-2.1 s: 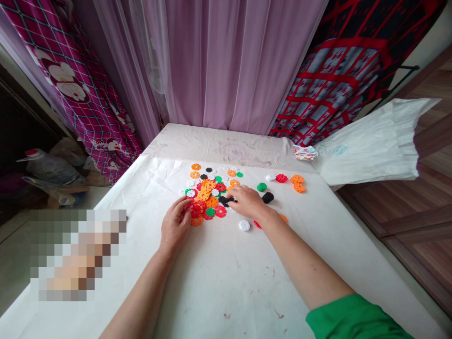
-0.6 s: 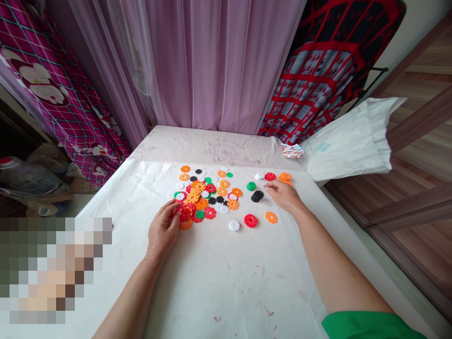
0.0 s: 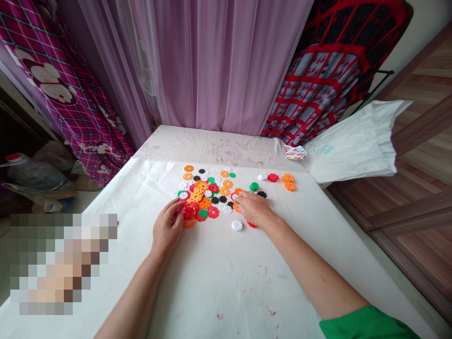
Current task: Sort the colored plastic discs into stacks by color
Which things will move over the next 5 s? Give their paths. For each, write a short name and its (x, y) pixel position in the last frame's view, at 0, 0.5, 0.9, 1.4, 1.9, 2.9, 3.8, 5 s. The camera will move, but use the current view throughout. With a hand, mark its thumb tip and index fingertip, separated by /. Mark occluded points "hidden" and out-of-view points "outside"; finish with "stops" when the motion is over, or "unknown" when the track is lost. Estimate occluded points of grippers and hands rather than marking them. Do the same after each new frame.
black plastic disc: (230, 204) (229, 204) (229, 203) (265, 190) (261, 194) hidden hidden hidden
black plastic disc: (223, 199) (223, 199) (223, 199) (223, 199) (223, 199) (236, 196) (259, 196) hidden
black plastic disc: (215, 200) (215, 200) (215, 200) (215, 200) (215, 200) (215, 200) (215, 200) (263, 194)
right hand: (240, 204)/(236, 206) (234, 205)/(230, 207) (233, 204)/(226, 201) (269, 188)/(270, 187) (267, 187)/(265, 188) (240, 193)/(238, 193) (256, 188)/(253, 189) (269, 193)/(268, 196)

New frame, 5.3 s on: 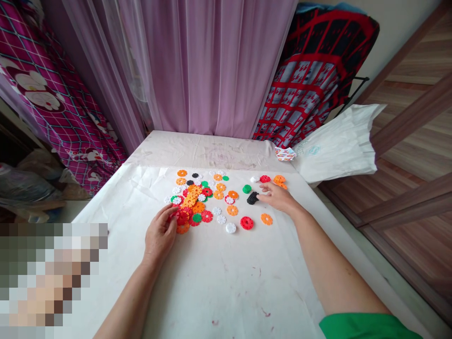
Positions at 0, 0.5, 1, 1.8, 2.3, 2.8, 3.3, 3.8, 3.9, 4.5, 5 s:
stack of black discs: (252, 198) (253, 198) (251, 200) (255, 175) (241, 177) stops
green plastic disc: (197, 218) (197, 218) (197, 218) (197, 218) (197, 218) (197, 218) (197, 218) (197, 219) (196, 219) (198, 213) (250, 185)
right hand: (257, 197)/(258, 189) (254, 201)/(247, 194) (254, 203)/(247, 198) (256, 183)/(251, 178) (244, 183)/(239, 181) (247, 182)/(240, 177) (242, 178)/(237, 172) (199, 222)/(199, 218) (201, 220)/(199, 220) (203, 211)/(201, 212) (253, 184)/(253, 184)

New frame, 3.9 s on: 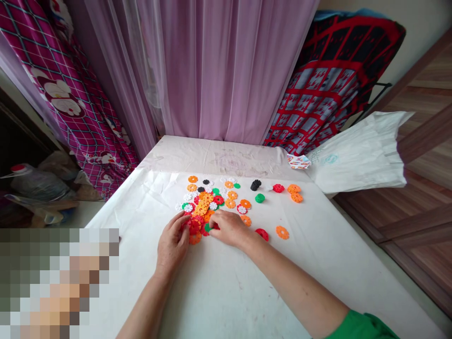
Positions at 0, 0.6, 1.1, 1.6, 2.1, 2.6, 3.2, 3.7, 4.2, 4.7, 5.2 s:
green plastic disc: (208, 228) (210, 222) (264, 194) (260, 197) stops
stack of large red discs: (262, 234) (262, 234) (262, 234) (262, 234) (262, 234) (262, 234) (261, 233) (258, 214) stops
left hand: (187, 225)/(191, 217) (187, 225)/(191, 217) (187, 225)/(190, 217) (187, 225)/(190, 217) (187, 226)/(190, 218) (187, 225)/(191, 217) (183, 226)/(187, 217) (180, 237)/(184, 226) (183, 236)/(186, 224) (196, 234)/(186, 218) (195, 235)/(186, 218)
right hand: (213, 230)/(211, 230) (216, 220)/(213, 221) (267, 193)/(267, 193) (262, 190)/(261, 179) (252, 185)/(253, 182) (257, 182)/(258, 179) (257, 235)/(253, 227) (253, 214)/(255, 208) (244, 223)/(243, 223) (250, 225)/(254, 215) (279, 231)/(280, 223)

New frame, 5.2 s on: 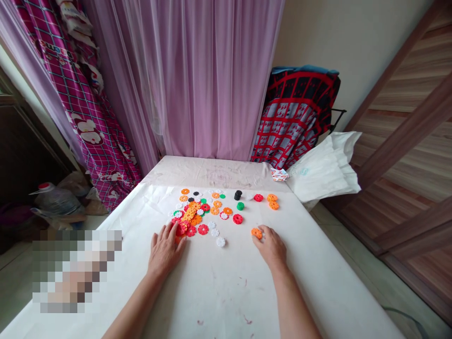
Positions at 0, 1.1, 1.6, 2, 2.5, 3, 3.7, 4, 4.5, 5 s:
large orange plastic disc: (257, 233) (243, 236) stops
white plastic disc: (214, 233) (214, 233) (214, 233) (216, 234) (229, 239) (224, 241) (223, 240) (223, 240) hidden hidden
white plastic disc: (212, 225) (212, 225) (212, 225) (212, 225) (212, 225) (212, 225) (214, 226) (232, 232) (226, 242) (226, 243)
right hand: (256, 235)/(258, 228) (219, 246)/(220, 234) (222, 244)/(220, 236) (216, 235)/(215, 233) (230, 238)/(230, 237) (224, 240)/(223, 240) (214, 228)/(212, 224) (230, 233)/(228, 229) (226, 242)/(222, 238) (226, 219)/(224, 220)

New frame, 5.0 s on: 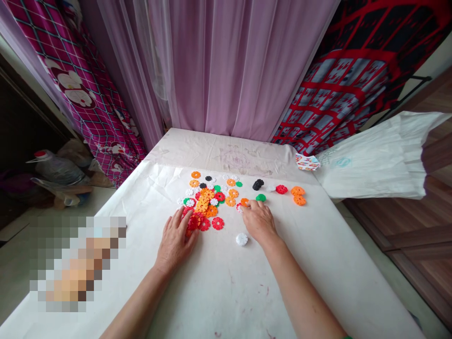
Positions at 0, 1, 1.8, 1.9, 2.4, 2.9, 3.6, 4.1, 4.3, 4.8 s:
white plastic disc: (240, 207) (238, 218) (245, 236) (245, 236) stops
small orange plastic disc: (245, 202) (245, 202) (245, 202) (245, 202) (245, 202) (245, 201) (265, 231) stops
right hand: (244, 212)/(241, 211) (239, 220)/(238, 216) (248, 239)/(245, 233) (247, 240)/(244, 235) (254, 222)/(250, 220) (243, 204)/(245, 199) (264, 234)/(263, 220) (257, 208)/(250, 205) (250, 205)/(243, 200) (246, 206)/(245, 201)

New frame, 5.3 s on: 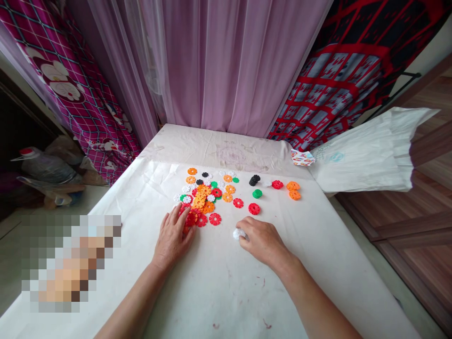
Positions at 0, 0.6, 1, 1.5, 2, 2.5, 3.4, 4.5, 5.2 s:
small red plastic disc: (238, 202) (238, 202) (238, 202) (242, 202) (255, 206) (256, 207) (256, 207) hidden hidden
large red plastic disc: (215, 218) (215, 218) (215, 218) (215, 218) (215, 218) (215, 218) (220, 231) (256, 204) (255, 207)
right hand: (244, 236)/(238, 232) (241, 237)/(241, 235) (239, 221)/(240, 217) (243, 205)/(242, 201) (256, 209)/(254, 204) (225, 218)/(224, 212) (227, 226)/(227, 221) (259, 200)/(261, 201) (260, 221)/(263, 217)

